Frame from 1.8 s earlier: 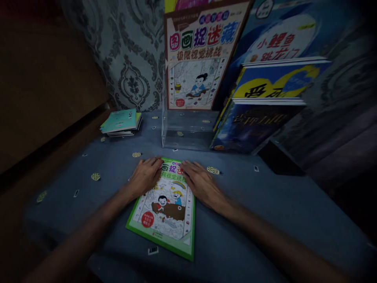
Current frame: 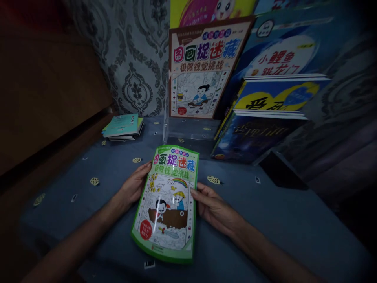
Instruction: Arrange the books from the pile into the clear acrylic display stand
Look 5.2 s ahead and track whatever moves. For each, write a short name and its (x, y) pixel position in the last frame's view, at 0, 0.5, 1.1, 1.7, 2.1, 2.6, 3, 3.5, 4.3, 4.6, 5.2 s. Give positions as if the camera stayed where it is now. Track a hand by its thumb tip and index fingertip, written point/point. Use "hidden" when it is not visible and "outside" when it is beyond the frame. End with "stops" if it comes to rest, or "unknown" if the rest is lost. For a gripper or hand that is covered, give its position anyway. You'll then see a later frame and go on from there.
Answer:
green-bordered children's picture book: (168, 199) (167, 200) (167, 201) (173, 199) (176, 206) (175, 217) (173, 217) (173, 213) (155, 184) (156, 185) (153, 189)
left hand: (156, 165)/(158, 163) (158, 165)/(158, 167) (154, 159)/(172, 166) (164, 175)/(160, 163) (187, 207)/(173, 172) (197, 231)/(176, 174) (193, 233)/(171, 173) (193, 227)/(175, 177) (167, 206)/(165, 191) (167, 199)/(164, 202) (147, 183)/(144, 177)
right hand: (189, 189)/(179, 184) (189, 192)/(180, 188) (188, 193)/(179, 190) (195, 188)/(187, 186) (194, 194)/(183, 183) (193, 215)/(178, 190) (195, 221)/(174, 197) (194, 220)/(177, 197) (202, 180)/(201, 173) (201, 181)/(198, 174) (197, 186)/(192, 177)

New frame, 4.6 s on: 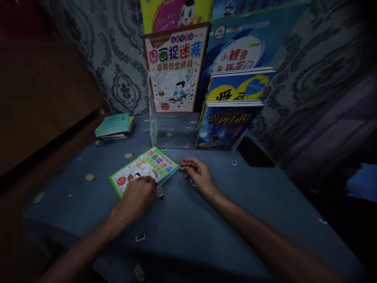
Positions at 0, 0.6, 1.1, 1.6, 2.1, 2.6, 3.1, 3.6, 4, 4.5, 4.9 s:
green-bordered children's picture book: (145, 173) (144, 178) (165, 185) (165, 175) (166, 175) (164, 175) (166, 173) (164, 172) (166, 173) (162, 174) (162, 173)
left hand: (155, 184)/(153, 187) (137, 172)/(135, 169) (148, 174)/(150, 166) (152, 162)/(154, 154) (152, 162)/(154, 153) (153, 164)/(156, 154) (150, 183)/(156, 175) (174, 206)/(192, 203) (155, 182)/(165, 177) (145, 168)/(150, 161) (145, 168)/(150, 162)
right hand: (184, 167)/(182, 161) (180, 171)/(176, 164) (177, 176)/(171, 169) (175, 168)/(172, 159) (176, 160)/(178, 150) (175, 160)/(177, 150) (175, 160)/(177, 150) (175, 160)/(177, 150) (177, 160)/(176, 153) (176, 189)/(175, 176) (176, 191)/(173, 178)

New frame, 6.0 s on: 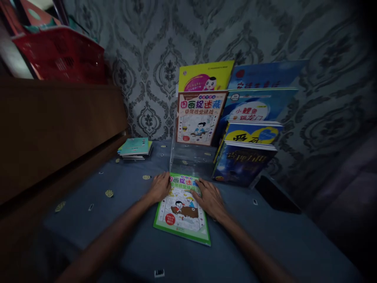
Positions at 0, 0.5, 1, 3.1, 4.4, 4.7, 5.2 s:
green-bordered children's picture book: (183, 205) (184, 207) (184, 207) (177, 203) (182, 181) (186, 169) (204, 102)
left hand: (169, 183)/(172, 180) (170, 182)/(172, 178) (169, 183)/(172, 179) (165, 168)/(166, 173) (165, 174)/(166, 171) (169, 166)/(173, 160) (180, 111)/(183, 103)
right hand: (193, 190)/(194, 181) (193, 190)/(195, 181) (193, 190)/(194, 182) (194, 182)/(192, 180) (204, 192)/(198, 184) (208, 172)/(204, 167) (226, 109)/(224, 106)

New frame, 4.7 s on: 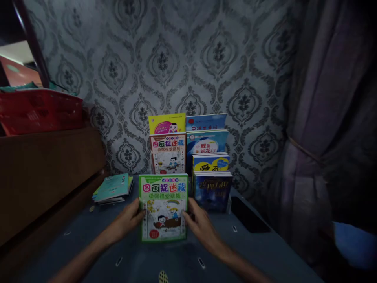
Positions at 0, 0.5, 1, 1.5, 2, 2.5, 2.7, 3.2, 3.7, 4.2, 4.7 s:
green-bordered children's picture book: (164, 208) (169, 145) (168, 146) (168, 149) (170, 155) stops
left hand: (147, 209)/(151, 200) (152, 152)/(153, 145) (152, 154)/(154, 147) (153, 155)/(154, 151) (154, 155)/(154, 154) (152, 149)/(153, 152) (152, 149)/(154, 151) (154, 148)/(156, 150) stops
right hand: (183, 209)/(180, 203) (186, 150)/(184, 147) (184, 151)/(185, 150) (187, 146)/(184, 132) (190, 146)/(183, 138) (188, 150)/(181, 146) (186, 156)/(180, 151) (183, 134)/(178, 130) (176, 134)/(180, 135) (176, 134)/(180, 135) (187, 166)/(181, 166)

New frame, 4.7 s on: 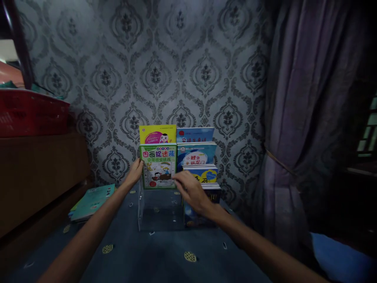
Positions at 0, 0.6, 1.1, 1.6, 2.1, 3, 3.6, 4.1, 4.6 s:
teal paperback book: (93, 201) (93, 201) (95, 199) (93, 208) (98, 278) outside outside outside outside
left hand: (144, 160)/(146, 162) (138, 171)/(139, 167) (103, 212)/(105, 200) (92, 224)/(101, 214) outside (114, 247)/(113, 241) (128, 252)/(130, 246) (129, 276)/(134, 266) outside
right hand: (176, 179)/(170, 179) (153, 236)/(148, 235) (148, 257)/(142, 258) (147, 258)/(141, 263) (146, 259)/(140, 260) (136, 282)/(131, 269) (150, 267)/(145, 256) (157, 258)/(151, 256) (161, 259)/(154, 258)

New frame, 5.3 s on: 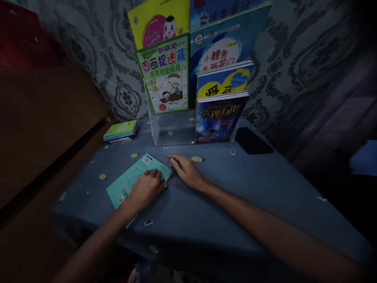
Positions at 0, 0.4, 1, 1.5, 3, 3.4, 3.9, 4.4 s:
teal paperback book: (139, 184) (138, 186) (138, 179) (138, 178) (135, 180) (140, 184) (143, 192) (148, 192)
left hand: (163, 180)/(161, 180) (133, 180)/(136, 173) (147, 207)/(145, 188) (145, 199)/(146, 189) (125, 164)/(126, 161) (118, 201)/(119, 200) (127, 196)/(129, 185) (133, 193)/(135, 183)
right hand: (171, 161)/(164, 160) (163, 175)/(160, 176) (154, 162)/(150, 157) (153, 167)/(150, 159) (150, 202)/(145, 197) (161, 170)/(158, 172) (161, 175)/(165, 180) (164, 171)/(167, 177)

